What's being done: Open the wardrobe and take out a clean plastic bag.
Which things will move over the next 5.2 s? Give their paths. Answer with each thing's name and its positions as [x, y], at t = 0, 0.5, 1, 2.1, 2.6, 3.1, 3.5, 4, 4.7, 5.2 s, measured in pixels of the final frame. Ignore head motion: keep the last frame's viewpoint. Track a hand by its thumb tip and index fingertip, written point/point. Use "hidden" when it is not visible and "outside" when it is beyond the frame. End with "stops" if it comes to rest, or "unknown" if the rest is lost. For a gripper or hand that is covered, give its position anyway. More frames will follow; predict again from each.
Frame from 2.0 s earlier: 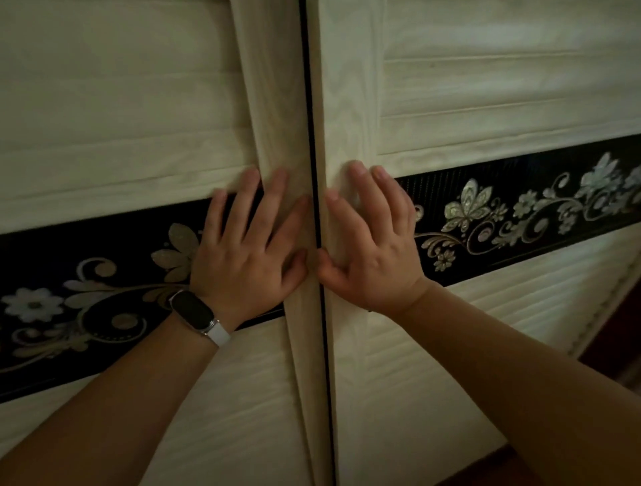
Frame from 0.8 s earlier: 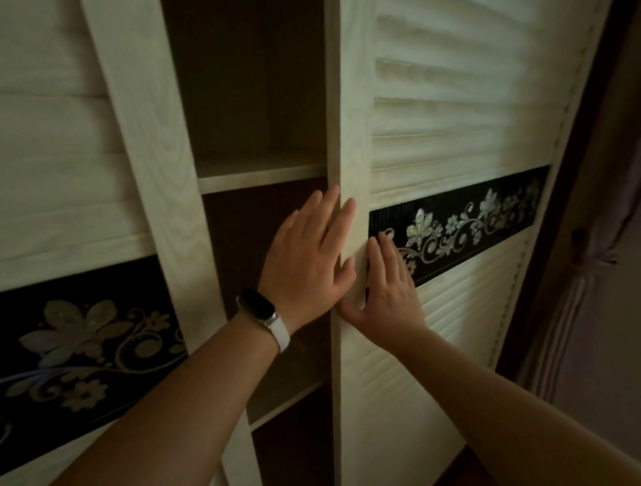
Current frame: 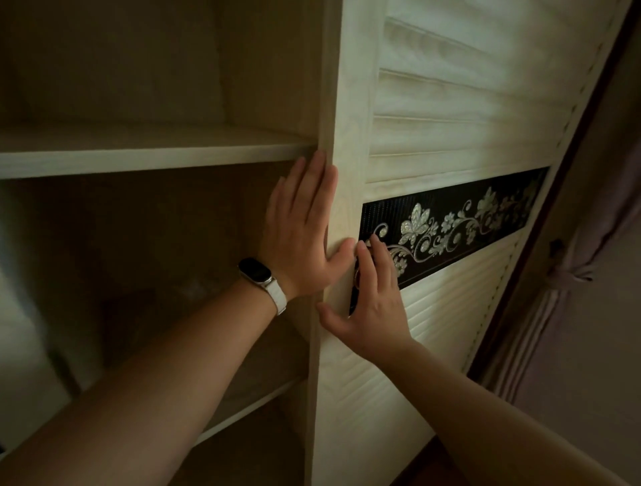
clear plastic bag: [170, 316] [170, 316] [170, 316] [170, 316] [245, 315] [282, 333] outside hidden hidden hidden
left hand: [352, 235]/[331, 165] [378, 226]/[363, 163] [360, 253]/[350, 201] [233, 377]/[210, 346] [227, 387]/[215, 373] [237, 382]/[234, 389] [230, 420]/[232, 409] outside outside unknown
right hand: [319, 294]/[361, 244] [350, 288]/[385, 239] [355, 287]/[385, 244] [236, 388]/[242, 359] [249, 380]/[254, 386] [274, 367]/[277, 372] [295, 397]/[295, 401] outside outside unknown

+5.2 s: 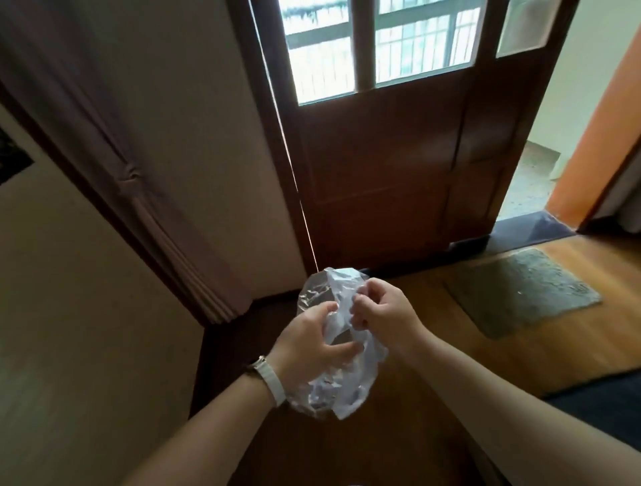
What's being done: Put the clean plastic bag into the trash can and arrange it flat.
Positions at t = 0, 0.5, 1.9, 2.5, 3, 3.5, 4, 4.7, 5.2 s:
clear plastic bag: [339, 346] [434, 288] [563, 140] outside outside outside outside outside outside
left hand: [366, 345]/[341, 307] [437, 262]/[421, 270] [560, 135]/[554, 142] outside outside outside outside outside outside
right hand: [356, 301]/[356, 305] [448, 248]/[447, 252] [595, 167]/[595, 171] outside outside outside outside outside outside

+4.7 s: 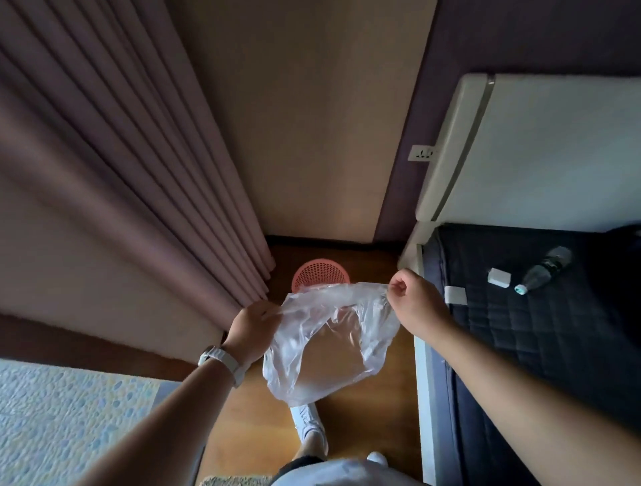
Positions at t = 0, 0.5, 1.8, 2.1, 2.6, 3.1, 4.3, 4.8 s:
clear plastic bag: [329, 339] [316, 277] [320, 277] [321, 276] [316, 272] [320, 284] [319, 286] [325, 293]
left hand: [277, 317]/[283, 325] [281, 269]/[281, 274] [293, 270]/[297, 269] [298, 267]/[297, 268] [321, 291]/[317, 287] [322, 309]/[316, 295] [305, 309]/[313, 302] unknown
right hand: [390, 287]/[392, 293] [359, 243]/[361, 245] [338, 249]/[337, 249] [339, 252]/[338, 249] [321, 281]/[315, 280] [334, 301]/[332, 293] [334, 300]/[339, 301] [345, 301]/[351, 304]

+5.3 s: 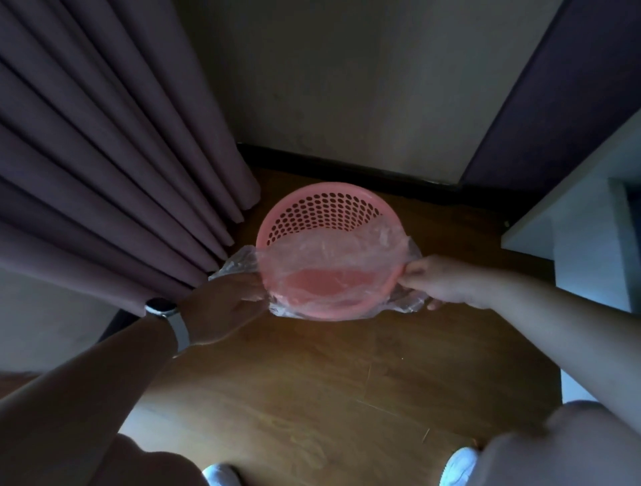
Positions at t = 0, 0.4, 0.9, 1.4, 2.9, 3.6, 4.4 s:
clear plastic bag: [329, 271] [332, 259] [339, 258] [350, 299] [329, 265] [317, 240] [310, 241]
pink perforated trash can: [330, 253] [332, 245] [338, 249] [355, 322] [331, 272] [318, 243] [310, 242]
left hand: [270, 300]/[274, 303] [282, 270]/[262, 242] [283, 262]/[270, 223] [308, 268]/[291, 282] [269, 234]/[267, 244] [292, 276]/[288, 268] [294, 307]/[281, 301]
right hand: [395, 280]/[391, 290] [382, 266]/[387, 245] [392, 259]/[390, 222] [388, 264]/[374, 239] [392, 284]/[395, 272] [364, 275]/[364, 258] [350, 287]/[345, 273]

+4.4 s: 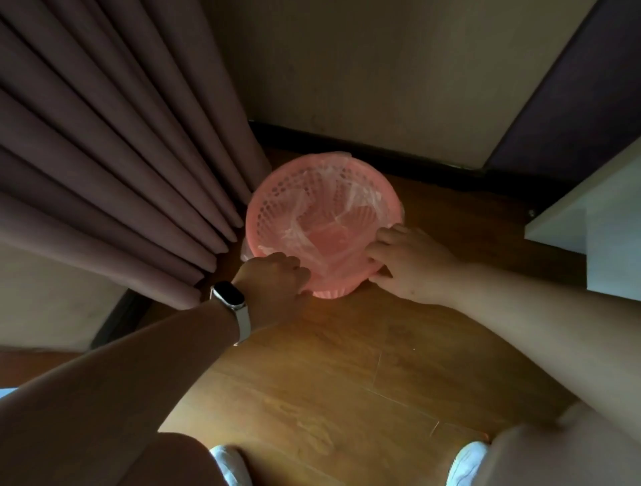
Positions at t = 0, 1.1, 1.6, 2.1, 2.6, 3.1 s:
clear plastic bag: [324, 224] [322, 218] [346, 262] [347, 295] [348, 281] [349, 234]
pink perforated trash can: [324, 225] [322, 219] [347, 262] [347, 298] [348, 281] [349, 232]
left hand: [306, 294]/[293, 287] [283, 247]/[260, 216] [277, 246]/[283, 231] [322, 217]/[310, 226] [300, 222]/[287, 240] [312, 227]/[298, 195]
right hand: [366, 274]/[362, 260] [374, 226]/[384, 207] [402, 218]/[410, 215] [397, 247]/[388, 245] [395, 236]/[410, 232] [404, 229]/[414, 220]

